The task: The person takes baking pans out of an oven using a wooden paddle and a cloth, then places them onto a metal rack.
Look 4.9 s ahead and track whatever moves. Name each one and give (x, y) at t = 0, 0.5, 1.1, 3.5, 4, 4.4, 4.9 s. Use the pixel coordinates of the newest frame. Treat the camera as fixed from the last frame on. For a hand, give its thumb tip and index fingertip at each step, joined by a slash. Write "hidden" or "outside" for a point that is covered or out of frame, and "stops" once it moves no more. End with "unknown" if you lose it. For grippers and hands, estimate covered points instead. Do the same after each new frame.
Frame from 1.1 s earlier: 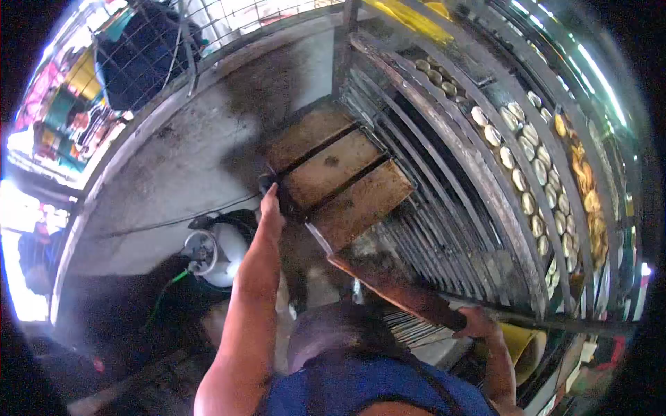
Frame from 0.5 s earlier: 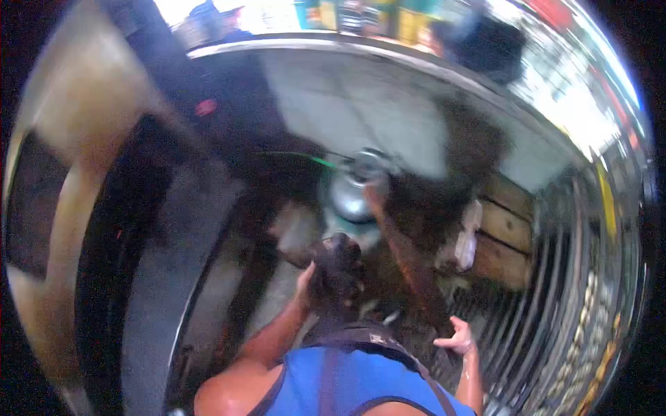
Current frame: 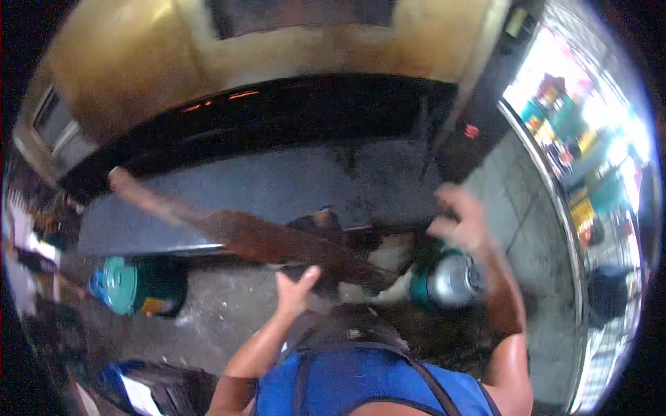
long wooden paddle: (255, 237) (261, 374) (285, 367) hidden hidden (277, 368) (271, 376)
dark cloth: (315, 248) (295, 365) (304, 379) hidden hidden (296, 382) (302, 383)
left hand: (316, 269)/(304, 254) (281, 372)/(273, 363) (277, 389)/(269, 371) unknown
right hand: (434, 228)/(441, 195) (530, 70)/(535, 66) (547, 77)/(551, 73) unknown

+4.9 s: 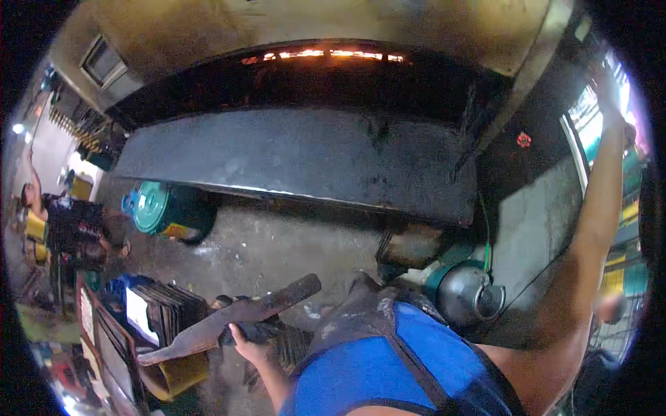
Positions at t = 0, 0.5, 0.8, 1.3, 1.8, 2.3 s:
long wooden paddle: (231, 315) (228, 318) (226, 317) (226, 320) (231, 316) (235, 224)
dark cloth: (253, 331) (253, 331) (252, 331) (256, 331) (258, 329) (251, 258)
left hand: (229, 326)/(242, 316) (231, 324)/(239, 317) (228, 325)/(239, 316) (230, 325)/(239, 316) (231, 326)/(238, 313) (221, 238)/(237, 237)
right hand: (605, 67)/(601, 64) (590, 43)/(588, 49) (589, 46)/(590, 55) (586, 47)/(586, 52) (595, 57)/(595, 56) (347, 233)/(344, 174)

